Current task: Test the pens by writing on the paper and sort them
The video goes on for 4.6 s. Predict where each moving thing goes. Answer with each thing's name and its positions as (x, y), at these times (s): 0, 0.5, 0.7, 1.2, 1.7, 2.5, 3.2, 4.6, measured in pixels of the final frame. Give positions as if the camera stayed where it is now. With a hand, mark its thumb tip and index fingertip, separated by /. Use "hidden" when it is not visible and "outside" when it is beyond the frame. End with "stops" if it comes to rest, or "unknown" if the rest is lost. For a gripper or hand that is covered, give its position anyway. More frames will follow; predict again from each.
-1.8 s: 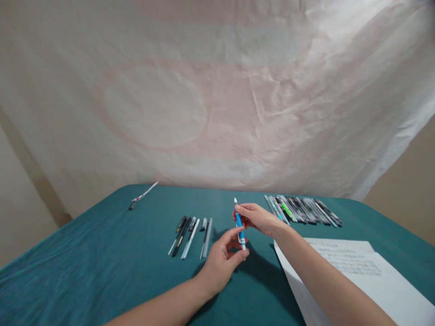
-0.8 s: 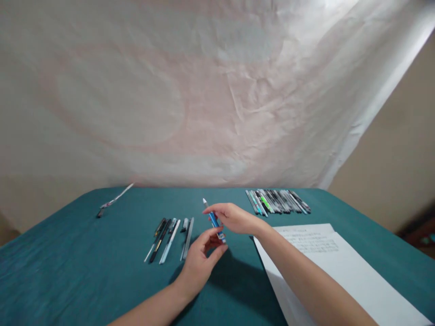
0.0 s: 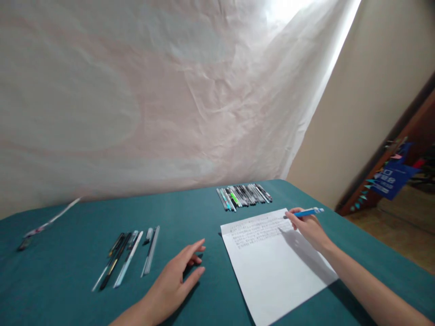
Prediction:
blue and white pen: (304, 213) (317, 222) (318, 223) (317, 220) stops
left hand: (201, 268)/(205, 242) (235, 294)/(244, 264) (237, 294)/(247, 265) (235, 293)/(244, 266) stops
right hand: (286, 214)/(286, 216) (298, 221)/(297, 220) (300, 222)/(299, 222) (301, 223)/(303, 227) stops

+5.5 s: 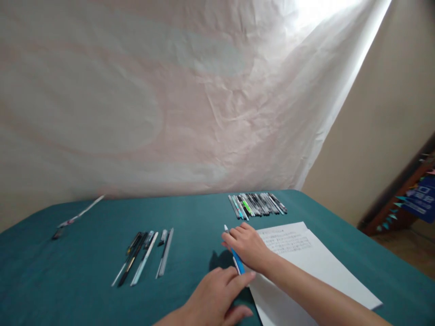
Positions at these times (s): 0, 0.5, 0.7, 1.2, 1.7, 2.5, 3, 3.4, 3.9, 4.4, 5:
blue and white pen: (235, 254) (227, 248) (226, 247) (220, 240) (228, 203) (231, 211) stops
translucent pen barrel: (167, 252) (167, 252) (167, 252) (167, 252) (167, 252) (173, 247) (177, 245) (187, 250) (196, 231) (167, 218) (157, 220)
thin ink refill: (161, 258) (161, 258) (161, 258) (161, 258) (161, 258) hidden hidden (182, 266) (199, 244) (198, 223) (191, 232)
left hand: (250, 313)/(255, 277) (230, 276)/(239, 275) (231, 276)/(240, 273) (228, 266)/(234, 255) (227, 267)/(231, 257) (182, 245)/(180, 240) (170, 251)/(175, 241) (181, 253)/(188, 252) (198, 235)/(200, 232) (166, 213)/(169, 212) (150, 217)/(156, 215)
right hand: (226, 243)/(228, 241) (218, 234)/(220, 233) (220, 234)/(217, 229) (217, 232)/(218, 224) (230, 205)/(230, 201) (211, 225)/(213, 225) (205, 246)/(205, 247) (204, 248)/(204, 249) (195, 245)/(196, 254) (201, 239)/(198, 241) (202, 241)/(197, 244)

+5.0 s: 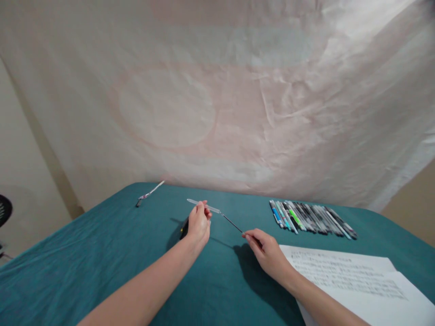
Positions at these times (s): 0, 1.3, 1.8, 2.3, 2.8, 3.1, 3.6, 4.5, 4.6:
translucent pen barrel: (205, 206) (244, 229) (249, 237) (248, 234) (242, 229) (243, 230) (245, 230) (248, 234) (247, 233)
small black pen end plug: (206, 230) (206, 230) (225, 231) (244, 232) (264, 232) (267, 234) (266, 234) (268, 243) (267, 239)
left hand: (202, 202)/(207, 202) (238, 227)/(242, 226) (243, 234)/(248, 230) (243, 233)/(247, 229) (241, 229)/(242, 227) (243, 230)/(244, 228) (244, 231)/(245, 228) stops
right hand: (249, 237)/(243, 239) (233, 233)/(232, 234) (203, 237)/(201, 236) (247, 234)/(244, 233) (269, 237)/(265, 231) (273, 236)/(268, 230) (270, 238)/(266, 232) (272, 237)/(271, 256) (273, 236)/(268, 249)

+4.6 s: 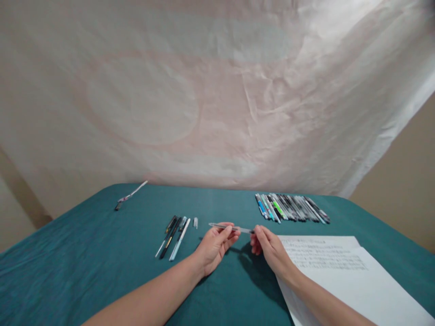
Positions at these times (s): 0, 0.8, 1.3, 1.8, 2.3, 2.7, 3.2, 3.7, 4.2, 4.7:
translucent pen barrel: (232, 228) (231, 228) (232, 229) (230, 227) (228, 226) (230, 226) (234, 225) (281, 242) (412, 261) (423, 270)
small black pen end plug: (253, 232) (252, 234) (251, 239) (250, 234) (248, 231) (249, 231) (248, 234) (297, 272) outside outside
left hand: (232, 228)/(232, 225) (232, 228)/(232, 225) (234, 229)/(234, 226) (231, 227)/(231, 225) (230, 226)/(230, 224) (232, 227)/(231, 223) (235, 225)/(238, 225) (265, 263)/(269, 270) (278, 313)/(290, 283) (278, 311)/(292, 285)
right hand: (257, 228)/(252, 241) (254, 232)/(252, 247) (253, 232)/(252, 241) (253, 232)/(250, 244) (253, 233)/(249, 240) (254, 232)/(250, 243) (259, 229)/(251, 231) (266, 226)/(257, 216) (373, 248)/(372, 248) (387, 260)/(392, 272)

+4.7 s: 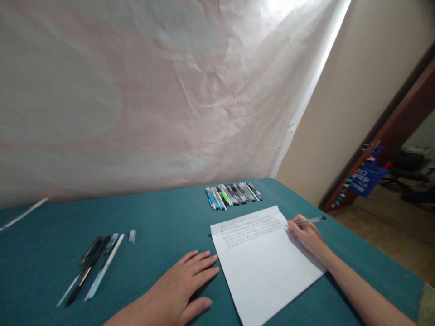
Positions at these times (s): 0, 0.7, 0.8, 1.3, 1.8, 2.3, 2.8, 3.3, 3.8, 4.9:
translucent pen barrel: (305, 222) (303, 222) (305, 222) (305, 222) (304, 222) (304, 221) (220, 245) (181, 256) (175, 270) (172, 265)
small black pen end plug: (324, 217) (320, 219) (322, 218) (323, 218) (322, 218) (323, 218) (249, 246) (214, 260) (212, 283) (209, 276)
clear pen cap: (132, 236) (132, 236) (132, 236) (132, 236) (132, 236) (132, 236) (144, 235) (157, 233) (170, 232) (173, 237)
right hand: (290, 221)/(293, 229) (290, 222)/(293, 229) (289, 222)/(293, 229) (290, 223)/(292, 229) (290, 223)/(293, 229) (290, 221)/(293, 228) (217, 243)/(212, 240) (189, 255)/(185, 255) (192, 270)/(180, 266) (190, 267)/(179, 263)

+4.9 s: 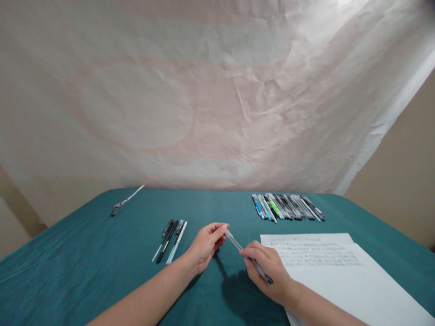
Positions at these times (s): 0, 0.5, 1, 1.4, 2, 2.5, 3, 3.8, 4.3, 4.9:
translucent pen barrel: (249, 256) (246, 263) (245, 264) (235, 240) (286, 199) (318, 207) (317, 208) (314, 210) stops
small black pen end plug: (270, 281) (264, 294) (264, 296) (263, 260) hidden hidden hidden hidden hidden hidden
clear pen cap: (227, 232) (229, 235) (229, 236) (215, 223) (270, 185) (307, 196) hidden hidden hidden hidden
white pen barrel: (178, 242) (178, 242) (178, 242) (178, 242) (178, 242) (178, 242) (178, 242) (175, 245) (190, 240) (208, 240)
left hand: (229, 227)/(229, 227) (230, 229)/(230, 228) (231, 229)/(231, 229) (213, 217)/(213, 216) (222, 222)/(223, 221) (225, 226)/(227, 226) (209, 220)/(213, 220) (180, 237)/(183, 234) (189, 239)/(196, 234) (212, 238)/(215, 235)
right hand: (249, 264)/(240, 257) (244, 267)/(232, 260) (244, 269)/(232, 263) (248, 253)/(239, 244) (297, 209)/(297, 211) (325, 214)/(329, 220) (294, 202)/(294, 203) (212, 257)/(207, 259) (213, 257)/(208, 259) (217, 234)/(213, 236)

